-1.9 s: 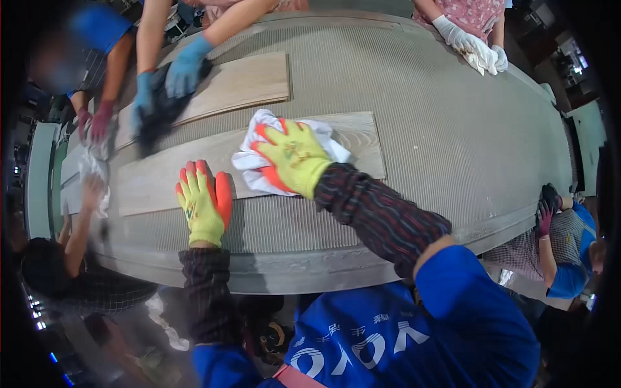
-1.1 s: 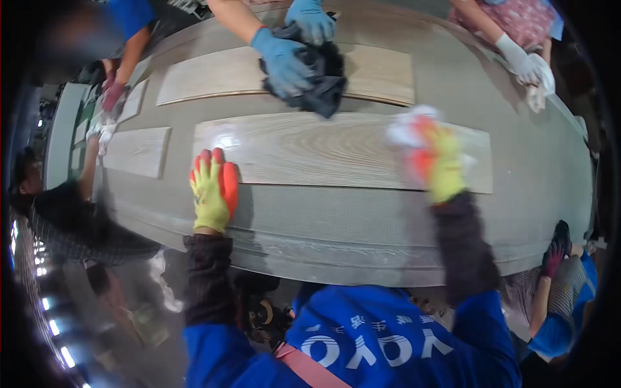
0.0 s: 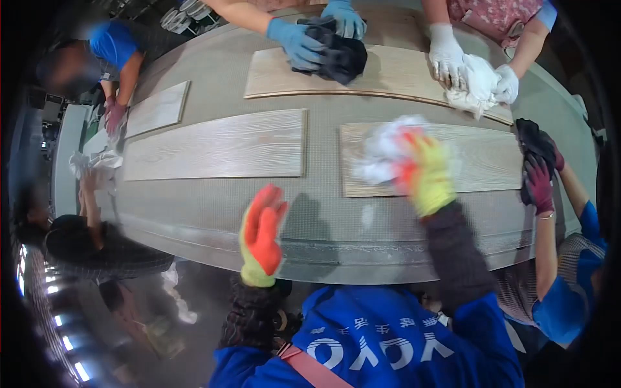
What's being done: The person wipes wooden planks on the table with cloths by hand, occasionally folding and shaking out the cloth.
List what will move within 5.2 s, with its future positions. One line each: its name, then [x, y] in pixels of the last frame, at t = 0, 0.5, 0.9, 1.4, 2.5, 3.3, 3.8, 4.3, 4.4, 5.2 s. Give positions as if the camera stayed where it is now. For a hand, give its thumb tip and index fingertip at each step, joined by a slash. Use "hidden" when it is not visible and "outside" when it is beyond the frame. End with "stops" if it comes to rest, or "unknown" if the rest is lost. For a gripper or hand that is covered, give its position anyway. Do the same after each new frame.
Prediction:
white cloth: [396, 153] [341, 121] [448, 130] [420, 88] [273, 85] [103, 115] [188, 103] [105, 122] [136, 110] [83, 135]
left hand: [266, 211]/[271, 191] [209, 160]/[194, 141] [252, 158]/[236, 131] [175, 152]/[169, 138] [153, 148]/[153, 128] [84, 153]/[82, 144] [109, 138]/[105, 127] [92, 148]/[90, 136] [87, 145]/[85, 136] [74, 155]/[73, 145]
right hand: [405, 164]/[401, 136] [319, 122]/[317, 103] [429, 129]/[420, 114] [416, 83]/[410, 70] [299, 60]/[279, 59] [96, 105]/[103, 93] [191, 94]/[195, 77] [106, 130]/[104, 117] [137, 113]/[136, 99] [84, 138]/[83, 127]

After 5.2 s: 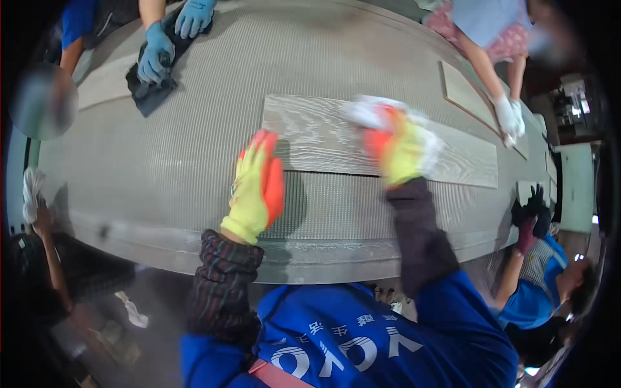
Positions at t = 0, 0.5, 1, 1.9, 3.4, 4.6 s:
white cloth: [390, 126] [383, 113] [365, 127] [149, 136] [104, 243] [311, 229]
left hand: [281, 166]/[266, 134] [155, 166]/[174, 151] [134, 193]/[157, 178] [126, 177]/[127, 152] [124, 261]/[100, 246] [161, 239]/[165, 229]
right hand: [378, 131]/[384, 108] [374, 110]/[381, 103] [367, 124]/[378, 112] [207, 135]/[190, 117] [106, 264]/[102, 232] [311, 223]/[304, 207]

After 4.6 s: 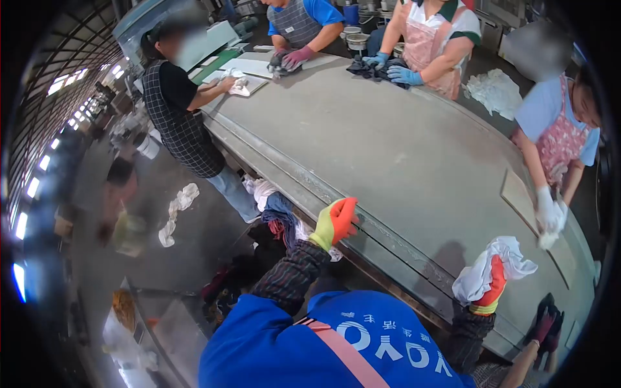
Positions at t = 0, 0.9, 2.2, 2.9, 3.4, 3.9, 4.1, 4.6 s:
white cloth: [491, 269] [481, 243] [350, 148] [352, 122] [305, 102] [304, 97] [342, 98] [344, 93]
left hand: [352, 202]/[355, 200] [353, 207]/[356, 204] [318, 132]/[319, 121] [310, 120]/[314, 107] [280, 100]/[285, 93] [288, 100]/[296, 92] [298, 105]/[308, 96] [303, 104]/[312, 99]
right hand: [496, 261]/[495, 247] [486, 237]/[485, 227] [351, 151]/[356, 136] [353, 116]/[357, 115] [309, 105]/[315, 100] [301, 97]/[306, 95] [346, 101]/[357, 92] [350, 92]/[357, 94]

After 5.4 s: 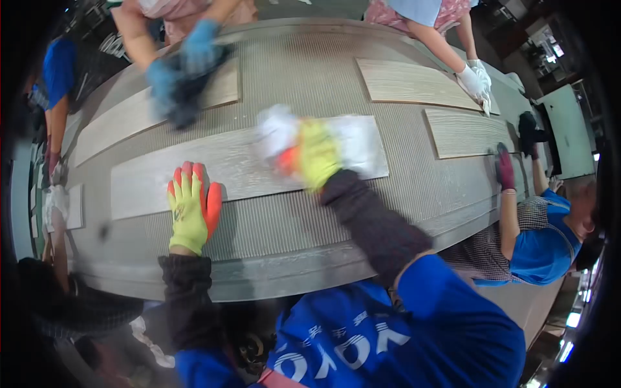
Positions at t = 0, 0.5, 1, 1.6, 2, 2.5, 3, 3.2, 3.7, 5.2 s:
white cloth: [306, 143] [366, 125] [355, 101] [271, 110] [300, 127] [99, 175] [124, 173] [79, 174] [74, 162] [48, 167]
left hand: [213, 190]/[196, 164] [266, 179]/[251, 146] [200, 190]/[189, 166] [200, 221]/[197, 186] [183, 225]/[187, 196] [62, 216]/[58, 198] [69, 211]/[61, 192] [64, 211]/[63, 193] [55, 196]/[52, 184] [36, 197]/[33, 188]
right hand: [288, 146]/[295, 126] [365, 124]/[365, 122] [353, 106]/[357, 104] [263, 117]/[276, 119] [298, 117]/[296, 114] [90, 159]/[104, 142] [115, 167]/[132, 157] [76, 181]/[80, 171] [71, 165]/[75, 158] [50, 177]/[46, 159]

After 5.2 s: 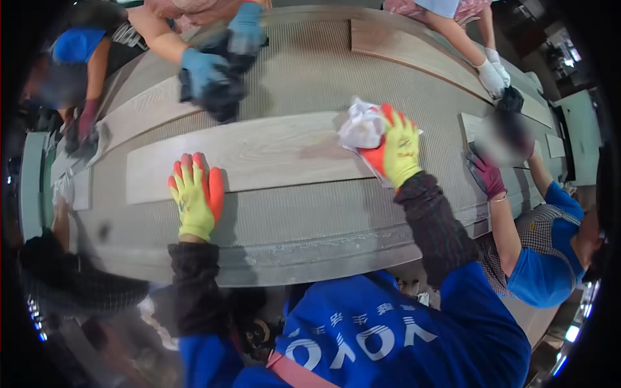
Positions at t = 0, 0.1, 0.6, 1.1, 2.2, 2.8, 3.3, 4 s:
white cloth: [371, 133] [338, 133] [370, 115] [308, 130] [101, 136] [106, 142] [88, 149] [67, 168]
left hand: [212, 176]/[195, 158] [210, 177]/[193, 158] [177, 183]/[164, 163] [135, 187]/[130, 172] [60, 184]/[60, 176] [73, 173]/[70, 163] [63, 175]/[61, 168] [66, 174]/[64, 166]
right hand: [350, 147]/[356, 117] [324, 147]/[331, 115] [370, 109]/[360, 106] [309, 110]/[294, 105] [96, 130]/[102, 116] [104, 140]/[107, 127] [87, 150]/[89, 139] [69, 169]/[68, 159]

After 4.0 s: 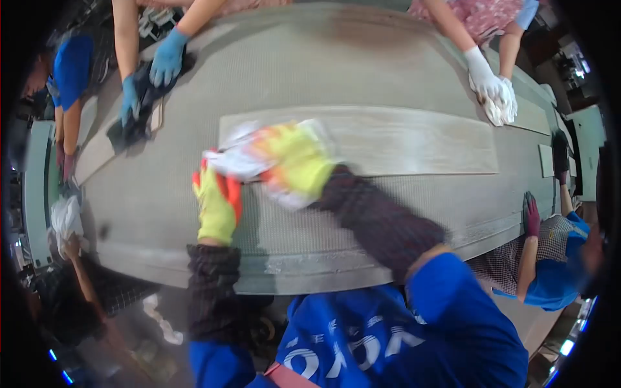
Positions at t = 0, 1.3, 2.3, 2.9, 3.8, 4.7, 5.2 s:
white cloth: [267, 160] [356, 151] [156, 242] [198, 269] [266, 276] [313, 235] [325, 227]
left hand: [234, 174]/[215, 153] [279, 214]/[307, 185] [152, 261]/[134, 229] [170, 264]/[178, 254] [128, 276]/[130, 254] [135, 265]/[132, 252] [138, 262]/[132, 251]
right hand: [286, 162]/[278, 136] [371, 156]/[339, 143] [143, 238]/[144, 203] [196, 265]/[189, 232] [258, 272]/[255, 232] [331, 241]/[324, 205] [351, 228]/[330, 201]

